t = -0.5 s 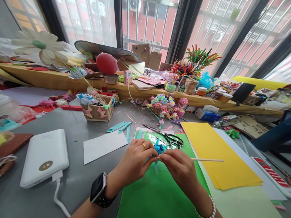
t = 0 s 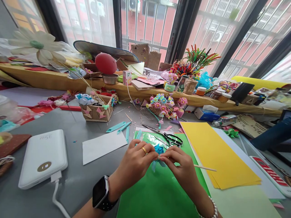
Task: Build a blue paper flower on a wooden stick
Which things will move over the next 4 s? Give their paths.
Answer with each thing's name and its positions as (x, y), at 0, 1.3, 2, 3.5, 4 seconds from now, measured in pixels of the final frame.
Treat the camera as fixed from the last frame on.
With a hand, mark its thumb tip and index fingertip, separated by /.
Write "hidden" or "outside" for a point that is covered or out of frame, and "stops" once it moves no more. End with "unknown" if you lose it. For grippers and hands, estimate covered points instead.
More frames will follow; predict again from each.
left hand: (154, 153)/(158, 157) (155, 156)/(161, 159) (162, 160)/(161, 143) (166, 159)/(162, 142) (166, 157)/(161, 142)
right hand: (162, 157)/(160, 159) (162, 158)/(162, 161) (166, 158)/(165, 160) (169, 156)/(167, 157) (169, 154)/(166, 158)

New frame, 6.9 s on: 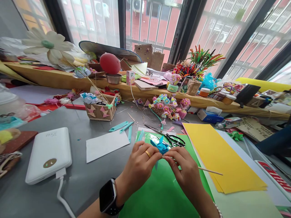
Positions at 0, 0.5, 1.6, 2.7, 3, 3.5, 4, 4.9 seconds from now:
blue paper flower: (161, 147) (162, 148) (165, 152) stops
wooden stick: (189, 165) (187, 165) (191, 164) (187, 164) (188, 164) (188, 164) (191, 166) (183, 166)
left hand: (159, 155)/(162, 158) (160, 158)/(163, 160) (164, 163)/(160, 147) (167, 167)/(164, 148) (168, 166)/(164, 147) (169, 167)/(163, 142) (170, 166)/(161, 140) (167, 162)/(162, 137)
right hand: (167, 157)/(164, 158) (166, 158)/(165, 161) (171, 158)/(166, 157) (170, 160)/(167, 161) (169, 160)/(168, 160) (168, 160)/(168, 161) (169, 159)/(168, 162) (170, 158)/(171, 160)

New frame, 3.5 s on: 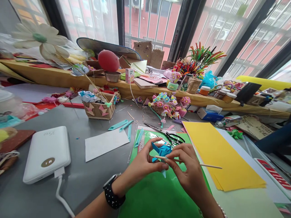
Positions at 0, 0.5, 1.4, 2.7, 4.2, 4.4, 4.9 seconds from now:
wooden stick: (188, 162) (191, 164) (183, 164) (182, 161) (184, 160) (183, 159) (187, 159)
left hand: (169, 166)/(162, 141) (170, 165)/(161, 139) (167, 161)/(162, 136) (169, 163)/(163, 145) (166, 155)/(159, 144) (166, 155)/(160, 144) (164, 157)/(156, 138)
right hand: (168, 158)/(168, 160) (169, 158)/(168, 160) (170, 157)/(171, 159) (174, 154)/(173, 157) (171, 155)/(169, 153) stops

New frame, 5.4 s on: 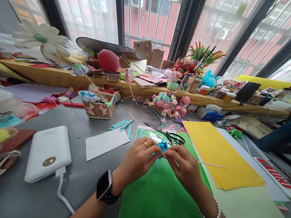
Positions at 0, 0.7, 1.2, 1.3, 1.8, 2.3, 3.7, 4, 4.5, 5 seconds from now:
wooden stick: (190, 160) (186, 161) (183, 161) (182, 161) (185, 161) (189, 159) (188, 161) (183, 160) (182, 160) (183, 158)
left hand: (159, 153)/(160, 154) (158, 154)/(162, 156) (162, 161)/(165, 160) (162, 162)/(165, 161) (161, 160)/(166, 159) (159, 154)/(163, 156) (159, 154)/(163, 145) (164, 160)/(158, 131) (163, 154)/(162, 139) (164, 156)/(163, 139)

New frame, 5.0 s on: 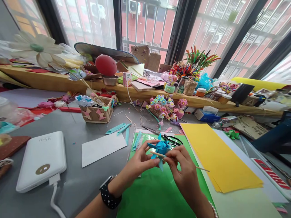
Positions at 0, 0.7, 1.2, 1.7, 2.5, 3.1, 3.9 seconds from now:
blue paper flower: (161, 149) (161, 149) (161, 148) (161, 151) (160, 155) (163, 143) (159, 150)
wooden stick: (180, 162) (179, 162) (180, 162) (178, 166) (187, 171) (184, 159) (177, 163)
left hand: (160, 160)/(160, 143) (160, 160)/(160, 144) (158, 158)/(158, 142) (160, 160)/(160, 145) (151, 156)/(160, 146) (148, 141)/(156, 135) (156, 160)/(162, 151)
right hand: (168, 156)/(166, 160) (166, 156)/(166, 162) (164, 158)/(165, 159) (169, 157)/(167, 160) (175, 157)/(171, 155) (176, 152)/(174, 154) (169, 156)/(167, 159)

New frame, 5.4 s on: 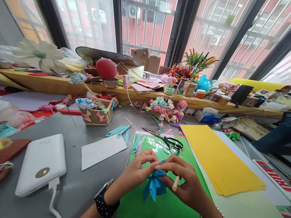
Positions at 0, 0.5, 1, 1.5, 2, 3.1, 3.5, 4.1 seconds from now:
blue paper flower: (156, 181) (162, 156) (163, 164) (162, 165) (163, 165) (163, 165) (159, 173) (161, 177)
wooden stick: (176, 182) (178, 172) (179, 172) (184, 175) (184, 177) (182, 177) (178, 166) (178, 168)
left hand: (160, 160)/(159, 173) (153, 159)/(156, 155) (159, 165)/(164, 161) (162, 166)/(164, 165) (161, 167)/(164, 166) (159, 168)/(164, 169) (157, 167)/(159, 167) (158, 175)/(161, 172)
right hand: (161, 176)/(156, 168) (166, 161)/(166, 159) (165, 162)/(167, 163) (167, 164)/(166, 163) (167, 164)/(167, 164) (166, 165)/(165, 163) (161, 166)/(163, 164) (162, 171)/(166, 170)

